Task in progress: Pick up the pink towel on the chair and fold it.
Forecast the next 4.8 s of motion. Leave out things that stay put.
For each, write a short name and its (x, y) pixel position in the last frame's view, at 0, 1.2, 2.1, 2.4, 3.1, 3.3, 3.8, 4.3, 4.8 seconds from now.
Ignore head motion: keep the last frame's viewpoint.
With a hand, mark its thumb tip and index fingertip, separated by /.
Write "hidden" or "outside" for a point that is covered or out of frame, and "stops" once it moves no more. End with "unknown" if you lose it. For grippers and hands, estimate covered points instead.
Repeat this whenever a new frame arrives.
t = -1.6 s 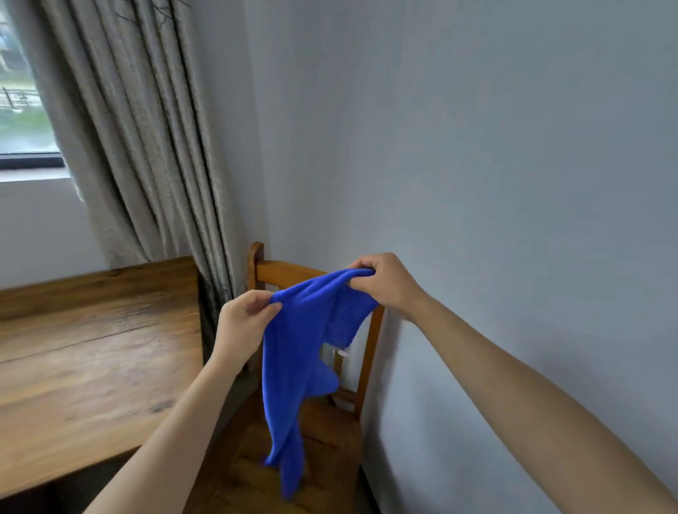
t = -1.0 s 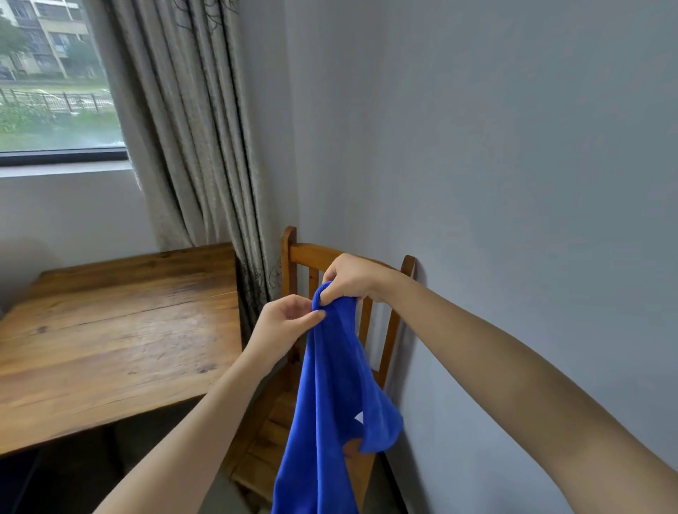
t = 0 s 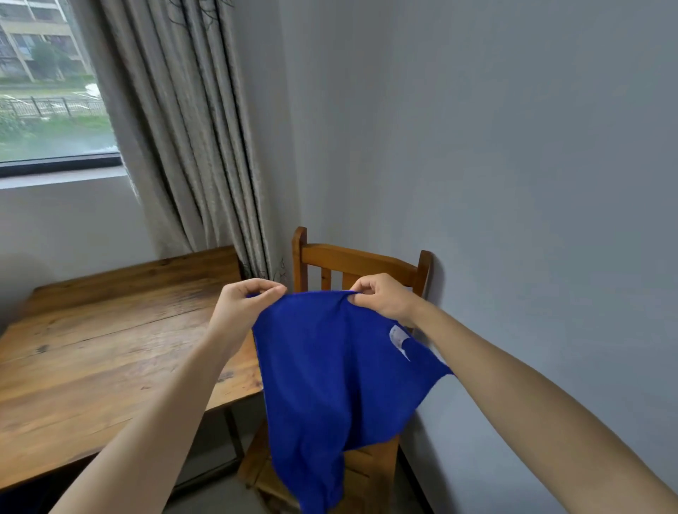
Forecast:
blue towel with white tag: (328, 376) (324, 307) (340, 378) (355, 436) (351, 431) (344, 430) (346, 443) (345, 462) (343, 437)
left hand: (284, 286)/(290, 290) (235, 187)/(235, 182) (239, 349)/(244, 343) (257, 421)/(262, 414) (287, 416)/(291, 413) (289, 406)/(291, 404) (291, 408)/(293, 408) (286, 435)/(284, 440) (279, 429)/(281, 422)
right hand: (344, 295)/(344, 301) (418, 218)/(415, 214) (437, 336)/(433, 333) (439, 395)/(437, 394) (409, 404)/(406, 405) (388, 395)/(387, 395) (378, 396)/(380, 398) (381, 429)/(379, 433) (387, 391)/(386, 393)

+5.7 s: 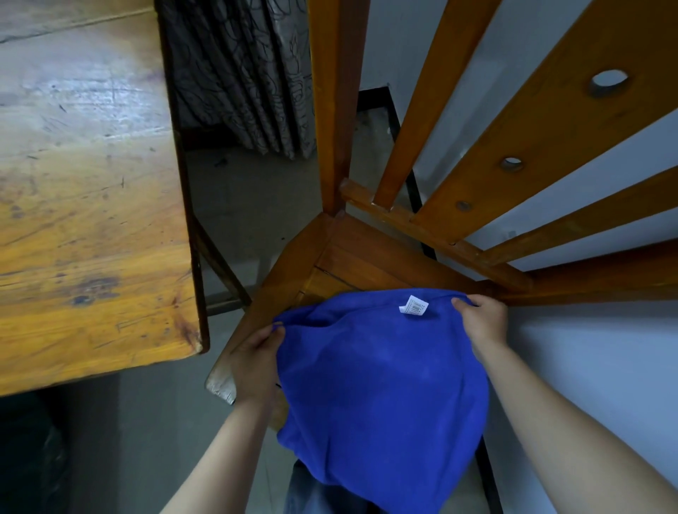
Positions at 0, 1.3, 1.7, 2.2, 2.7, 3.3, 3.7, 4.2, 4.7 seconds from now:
blue towel with white tag: (381, 392) hidden hidden hidden (417, 492) (390, 440) (383, 404) (382, 396) (379, 393)

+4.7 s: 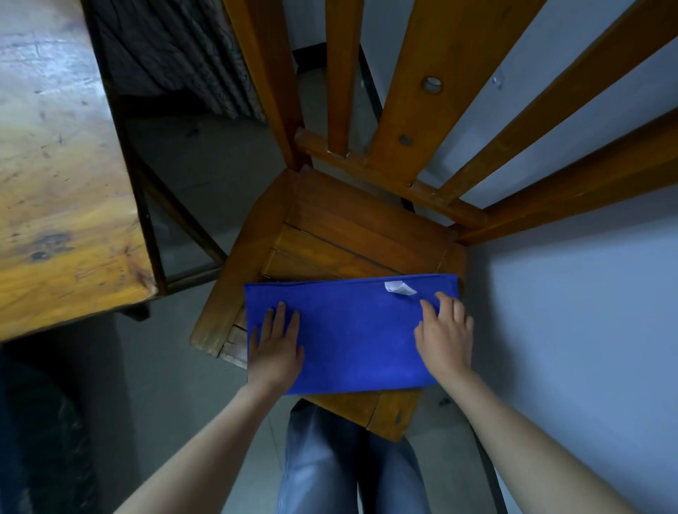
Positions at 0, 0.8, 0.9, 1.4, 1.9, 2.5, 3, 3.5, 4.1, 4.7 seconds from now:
blue towel with white tag: (353, 335) (353, 332) (355, 333) (360, 339) (327, 335) (313, 337) (321, 340) (319, 339) (320, 334) (341, 341)
left hand: (302, 338)/(293, 302) (297, 364)/(287, 328) (296, 365)/(286, 329) (288, 382)/(279, 349) (266, 359)/(276, 351) (258, 350)/(275, 359) (309, 337)/(294, 302) (307, 326)/(291, 293) (291, 404)/(306, 366) (291, 404)/(315, 362)
right hand: (426, 348)/(427, 320) (443, 338)/(441, 333) (443, 343)/(441, 344) (434, 345)/(443, 335) (305, 352)/(314, 339) (278, 347)/(291, 349) (325, 329)/(342, 288) (326, 327)/(341, 284) (356, 378)/(336, 357) (385, 365)/(371, 357)

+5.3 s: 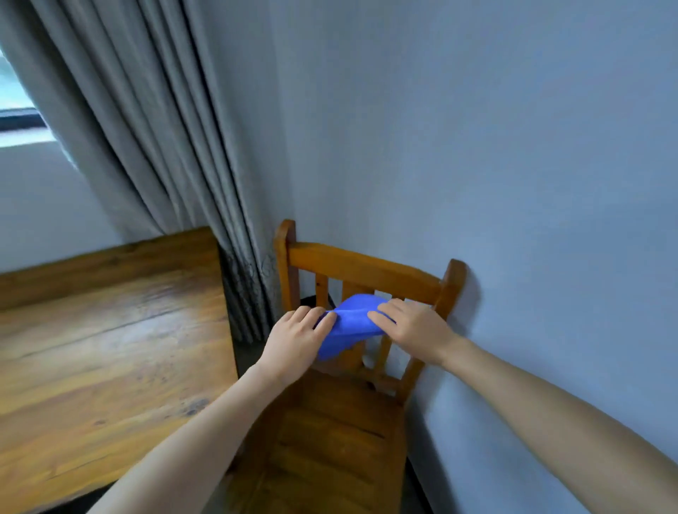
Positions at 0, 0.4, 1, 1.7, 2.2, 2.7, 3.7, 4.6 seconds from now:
blue towel with white tag: (351, 323) (351, 236) (256, 332) hidden hidden hidden hidden hidden
left hand: (313, 349)/(328, 316) (304, 235)/(325, 198) (178, 317)/(193, 273) unknown
right hand: (388, 316)/(374, 309) (415, 211)/(395, 200) (309, 252)/(282, 243) unknown

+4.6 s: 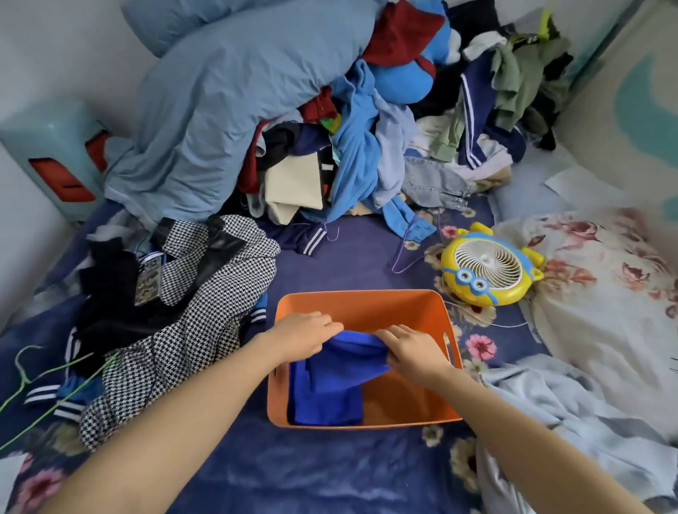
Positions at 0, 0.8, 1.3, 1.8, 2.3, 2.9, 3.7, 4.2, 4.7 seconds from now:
blue towel with white tag: (346, 359) (322, 369) (321, 373) (310, 389) (310, 389) (310, 389) hidden hidden hidden
left hand: (317, 331)/(336, 323) (312, 394)/(314, 391) (306, 403)/(308, 385) (316, 319)/(324, 292) (352, 217)/(353, 185) (388, 166)/(375, 132) unknown
right hand: (391, 357)/(376, 343) (346, 405)/(350, 414) (343, 392)/(334, 385) (389, 320)/(378, 300) (509, 246)/(523, 189) (588, 235)/(614, 150) outside unknown

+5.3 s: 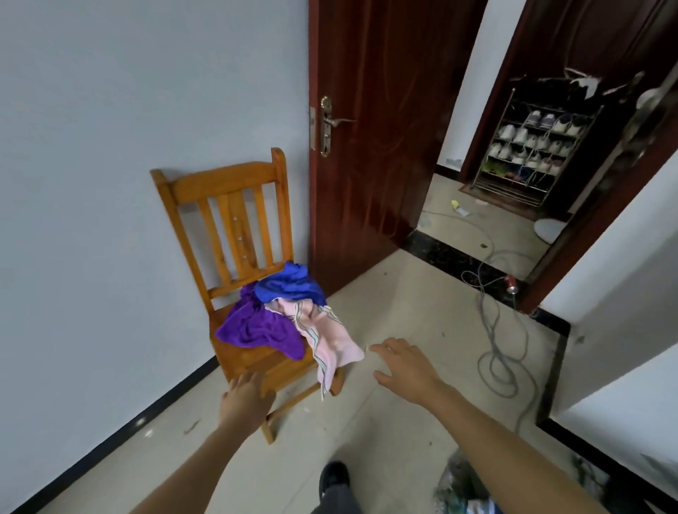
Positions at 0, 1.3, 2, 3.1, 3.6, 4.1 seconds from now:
pink towel with striped border: (323, 337) (323, 337) (316, 321) (303, 245) (295, 238) (319, 268)
left hand: (271, 384)/(265, 370) (310, 308)/(295, 315) (301, 309)/(303, 308) (237, 224)/(265, 241) (252, 230)/(258, 236) (262, 253)/(260, 261)
right hand: (373, 365)/(369, 340) (332, 279)/(316, 275) (301, 296)/(297, 299) (259, 207)/(254, 212) (276, 197)/(270, 202) (295, 228)/(292, 234)

